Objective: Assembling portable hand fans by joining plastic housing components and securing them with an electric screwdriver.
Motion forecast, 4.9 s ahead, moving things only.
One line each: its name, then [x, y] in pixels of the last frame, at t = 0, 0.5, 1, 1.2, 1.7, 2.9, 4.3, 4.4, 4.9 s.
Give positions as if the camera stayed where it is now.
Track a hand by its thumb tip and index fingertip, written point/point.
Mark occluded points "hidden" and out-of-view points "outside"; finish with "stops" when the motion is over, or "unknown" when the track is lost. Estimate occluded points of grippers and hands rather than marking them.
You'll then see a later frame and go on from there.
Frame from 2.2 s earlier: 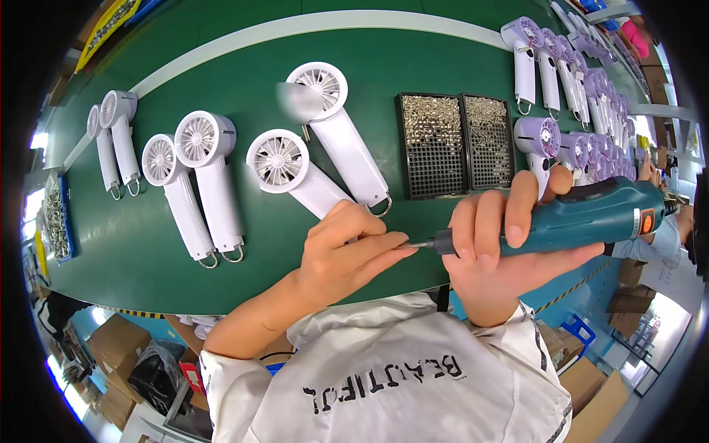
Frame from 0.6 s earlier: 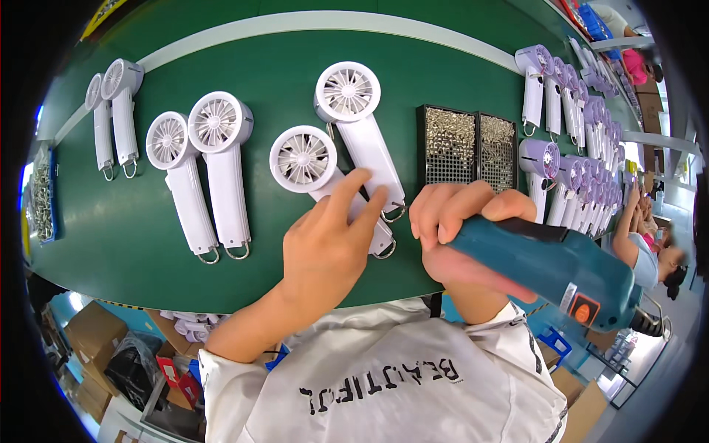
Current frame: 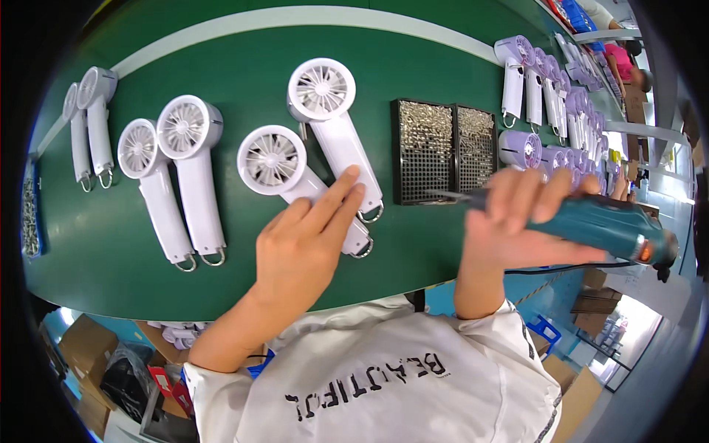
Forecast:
teal electric screwdriver: [576, 219] [557, 202] [554, 251] [545, 275] [503, 308] [545, 249] [551, 257] [545, 265] [489, 369]
white and lilac hand fan: [197, 177] [197, 177] [197, 177] [197, 177] [197, 177] [204, 169] [254, 193] stops
white and lilac hand fan: [158, 193] [158, 193] [158, 193] [158, 193] [158, 193] [163, 170] [242, 262] [241, 259] [237, 254]
left hand: [329, 222]/[352, 190] [334, 213]/[352, 187] [396, 262]/[396, 249] [385, 272]/[381, 265] [367, 245]/[367, 233] [224, 212]/[189, 179] [373, 267]/[366, 254] [367, 269]/[355, 259] [339, 273]/[329, 261]
right hand: [592, 273]/[588, 182] [572, 249]/[555, 159] [597, 282]/[583, 206] [579, 305]/[539, 244] [449, 291]/[460, 270] [563, 275]/[547, 218] [599, 287]/[584, 200] [594, 294]/[577, 208] [454, 380]/[397, 327]

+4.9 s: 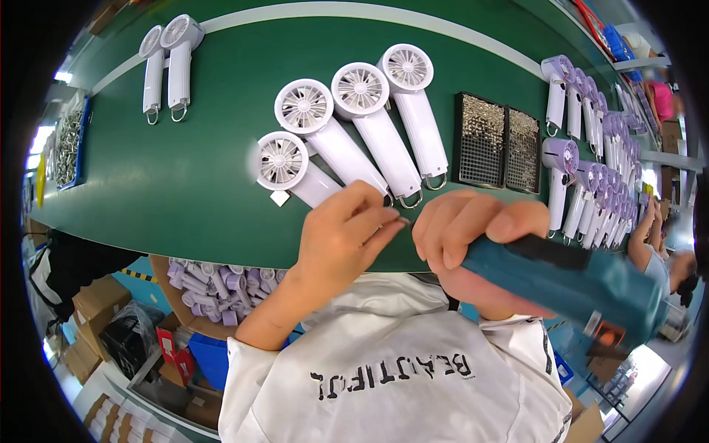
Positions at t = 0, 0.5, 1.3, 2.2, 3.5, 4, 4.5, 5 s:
teal electric screwdriver: [554, 277] [515, 221] [520, 201] [543, 164] [596, 146] [232, 197] [426, 181] [503, 187]
white and lilac hand fan: [335, 142] [333, 140] [320, 149] [345, 151] stops
white and lilac hand fan: [314, 185] [305, 181] [295, 188] [324, 194] stops
black screw tray: [481, 141] [481, 141] [481, 141] [500, 157] [467, 78] [159, 214] [179, 186] [181, 191]
black screw tray: [523, 151] [523, 151] [523, 151] [526, 163] [554, 122] [206, 219] [231, 187] [237, 181]
left hand: [396, 233]/[391, 217] [372, 221]/[371, 188] [359, 222]/[361, 189] [488, 190]/[530, 123] [487, 155]/[560, 84] [209, 252]/[191, 169] [233, 237]/[235, 143] [252, 238]/[226, 135]
right hand: [521, 296]/[474, 234] [514, 311]/[460, 205] [538, 262]/[484, 167] [531, 179]/[541, 170] [562, 172]/[573, 157] [257, 230]/[262, 189] [368, 225]/[377, 183] [490, 198]/[467, 177]

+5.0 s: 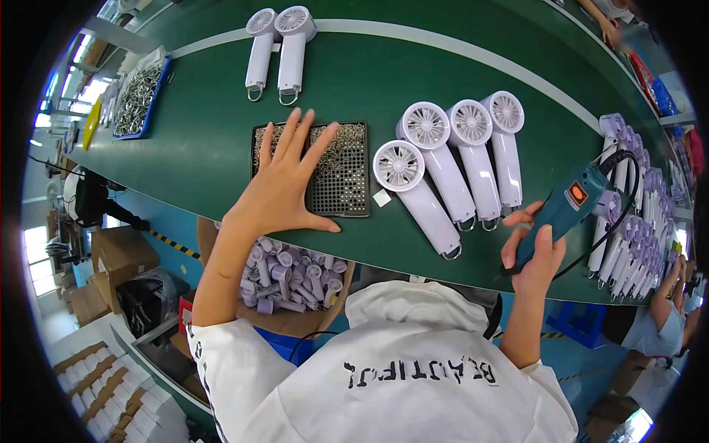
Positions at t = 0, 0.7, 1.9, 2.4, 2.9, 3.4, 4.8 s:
teal electric screwdriver: [559, 216] [527, 216] [344, 177] [333, 181] [354, 186] [348, 181] [599, 247]
black screw tray: [277, 166] [277, 166] [288, 190] [274, 202] [285, 197] [283, 185] [532, 200]
black screw tray: [339, 169] [340, 173] [330, 193] [330, 210] [330, 201] [330, 193] [569, 220]
left hand: [335, 226]/[334, 126] [309, 223]/[265, 128] [306, 240]/[309, 161] [305, 248]/[296, 182] [316, 242]/[307, 158] [303, 234]/[302, 147] [534, 254]/[568, 190]
right hand: [550, 222]/[532, 205] [485, 236]/[495, 219] [352, 220]/[372, 194] [348, 231]/[369, 199] [365, 223]/[381, 202] [358, 224]/[374, 194] [582, 251]/[587, 247]

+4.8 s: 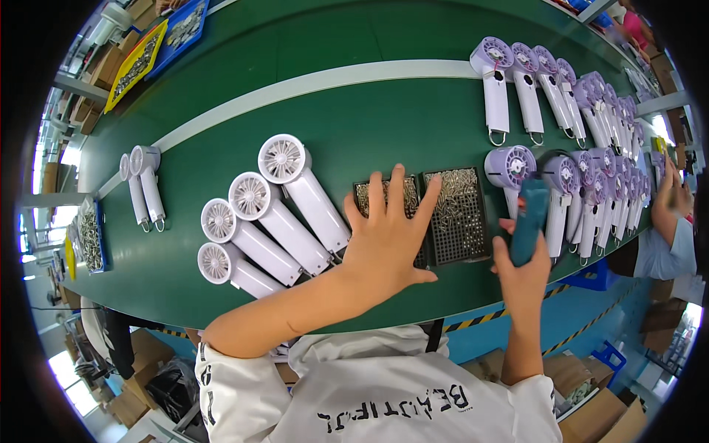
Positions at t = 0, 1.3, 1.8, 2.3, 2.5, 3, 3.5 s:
teal electric screwdriver: [528, 221] [538, 220] [353, 350] [301, 397] [298, 397] [305, 373] [300, 390]
left hand: [427, 270]/[434, 182] [383, 273]/[361, 235] [336, 322]/[324, 314] [309, 326]/[299, 320] [306, 316]/[298, 310] stops
right hand: [502, 238]/[511, 228] [645, 245]/[552, 159] [404, 419]/[335, 328] outside/[273, 381] outside/[274, 379] outside/[277, 355] [323, 441]/[276, 366]

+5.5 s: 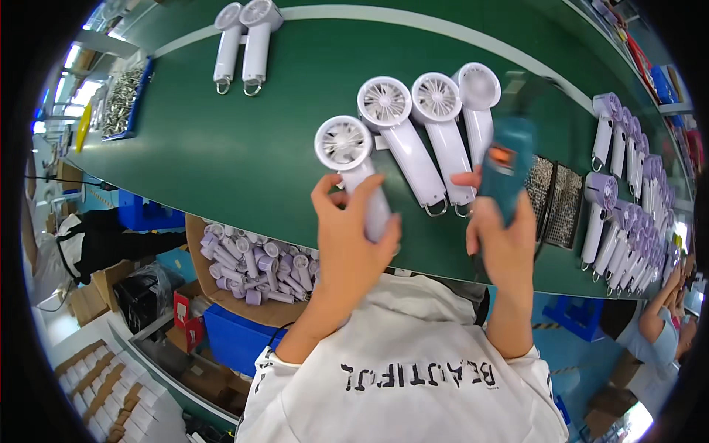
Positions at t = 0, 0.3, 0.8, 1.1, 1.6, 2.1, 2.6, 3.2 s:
teal electric screwdriver: [504, 177] [391, 158] [417, 169] [489, 147] [489, 131] [501, 156] [465, 189] [497, 178]
white and lilac hand fan: [479, 122] [479, 122] [479, 122] [479, 122] [462, 125] [473, 147] [475, 141] [478, 152]
white and lilac hand fan: [446, 142] [446, 142] [446, 142] [446, 142] [425, 135] [421, 145] [429, 141] [427, 141]
white and lilac hand fan: [404, 144] [393, 118] [387, 163] [362, 158] stops
white and lilac hand fan: [360, 183] [316, 161] [338, 161] [326, 161] stops
left hand: [392, 212]/[376, 172] [325, 183]/[308, 151] [335, 177]/[312, 154] [440, 216]/[421, 168] [436, 174]/[404, 126] [432, 188]/[407, 129] [432, 212]/[450, 165] [446, 218]/[460, 166]
right hand: [488, 205]/[473, 175] [411, 187]/[427, 142] [406, 203]/[419, 183] [471, 170]/[505, 141] [453, 157]/[478, 143] [467, 177]/[475, 177] [455, 199]/[482, 176] [463, 194]/[474, 185]

